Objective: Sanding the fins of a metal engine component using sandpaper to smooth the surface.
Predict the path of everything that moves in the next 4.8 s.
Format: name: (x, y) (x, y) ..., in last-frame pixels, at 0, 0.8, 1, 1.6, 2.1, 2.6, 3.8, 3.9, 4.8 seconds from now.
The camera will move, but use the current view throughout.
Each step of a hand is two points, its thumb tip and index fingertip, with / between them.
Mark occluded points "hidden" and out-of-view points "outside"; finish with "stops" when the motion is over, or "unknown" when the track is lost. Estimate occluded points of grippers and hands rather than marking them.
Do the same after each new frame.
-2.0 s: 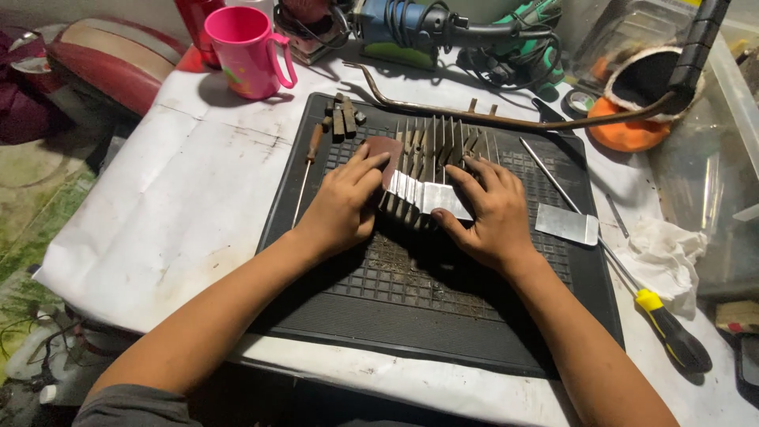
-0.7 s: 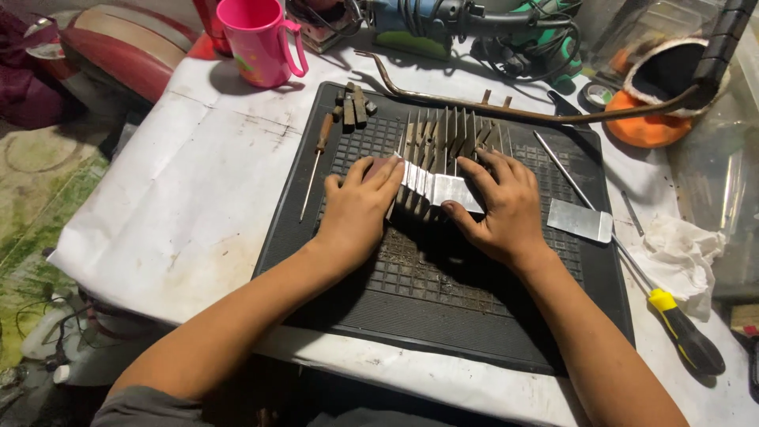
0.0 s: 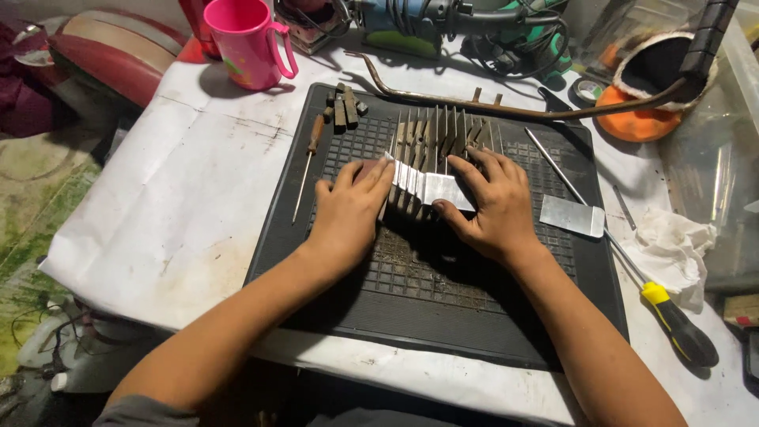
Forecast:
reddish-brown sandpaper pad: (369, 173) (369, 172) (366, 186) (367, 175) (367, 161) (367, 161) (376, 159) (374, 167) (379, 154)
left hand: (367, 211)/(389, 171) (363, 209)/(390, 168) (361, 224)/(387, 181) (366, 207)/(388, 167) (366, 194)/(386, 156) (367, 187)/(385, 152) (382, 192)/(397, 159) (382, 197)/(396, 164) (381, 187)/(398, 151)

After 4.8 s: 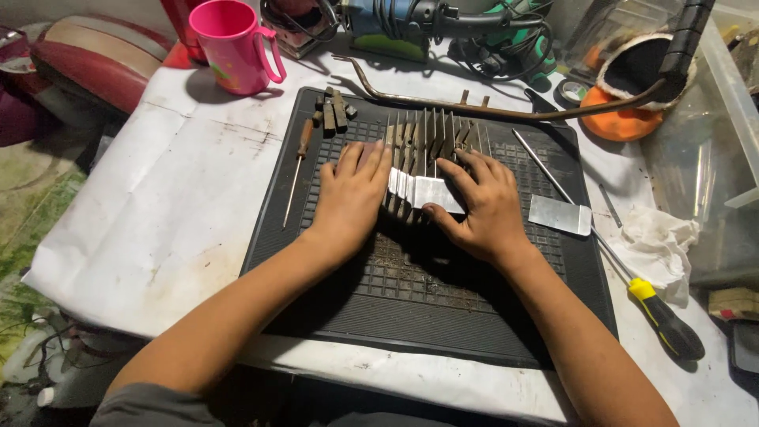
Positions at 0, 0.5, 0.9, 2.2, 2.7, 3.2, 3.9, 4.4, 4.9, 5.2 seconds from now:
finned metal cylinder head: (432, 167) (432, 166) (433, 167) (440, 172) (442, 171) (432, 167) (432, 165) (471, 144) (523, 130) (534, 130)
reddish-brown sandpaper pad: (369, 157) (353, 177) (350, 173) (368, 181) (370, 178) (330, 163) (368, 162) (414, 125) (430, 118) (442, 133)
left hand: (371, 189)/(388, 153) (344, 227)/(367, 164) (335, 219)/(360, 154) (364, 211)/(384, 168) (354, 220)/(383, 169) (325, 189)/(327, 138) (370, 181)/(366, 140) (422, 146)/(418, 102) (422, 145)/(433, 73) (441, 158)/(446, 98)
right hand: (427, 205)/(439, 161) (427, 204)/(440, 159) (427, 205)/(440, 160) (535, 157)/(480, 146) (555, 152)/(495, 142) (446, 201)/(452, 154) (429, 218)/(439, 163) (485, 199)/(514, 140) (524, 182)/(575, 139) (504, 160)/(574, 141)

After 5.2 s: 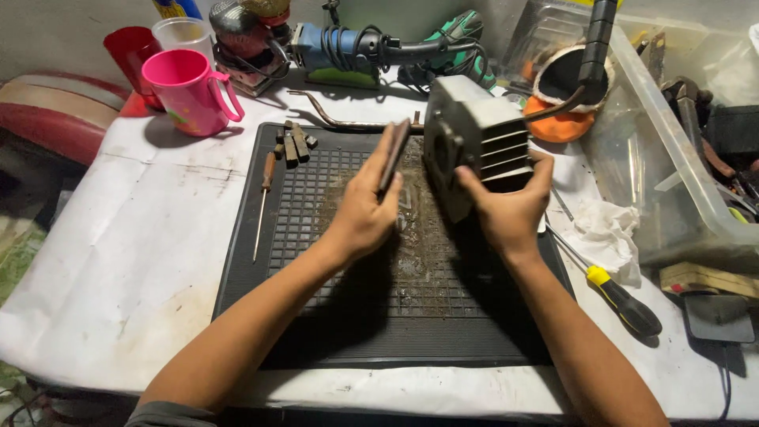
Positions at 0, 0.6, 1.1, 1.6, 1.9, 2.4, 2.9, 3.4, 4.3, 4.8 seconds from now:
finned metal cylinder head: (477, 145) (450, 165) (455, 168) (463, 161) (468, 175) (452, 188) (454, 197) (470, 184) (460, 206) (472, 197)
reddish-brown sandpaper pad: (393, 157) (397, 179) (402, 93) (427, 184) (433, 172) (466, 108) (466, 118) (469, 123) (474, 114) (483, 125)
left hand: (395, 179)/(391, 125) (403, 192)/(402, 136) (395, 96)/(394, 74) (431, 197)/(429, 148) (423, 204)/(436, 129) (513, 184)/(496, 98) (507, 203)/(504, 109) (533, 210)/(508, 117) (547, 201)/(519, 110) (551, 216)/(524, 117)
right hand: (455, 174)/(513, 151) (453, 223)/(491, 157) (490, 212)/(523, 152) (493, 106)/(465, 93) (495, 103)/(470, 95) (523, 149)/(503, 144) (520, 112)/(502, 116) (504, 113)/(489, 121) (508, 119)/(491, 124) (508, 122)/(488, 127)

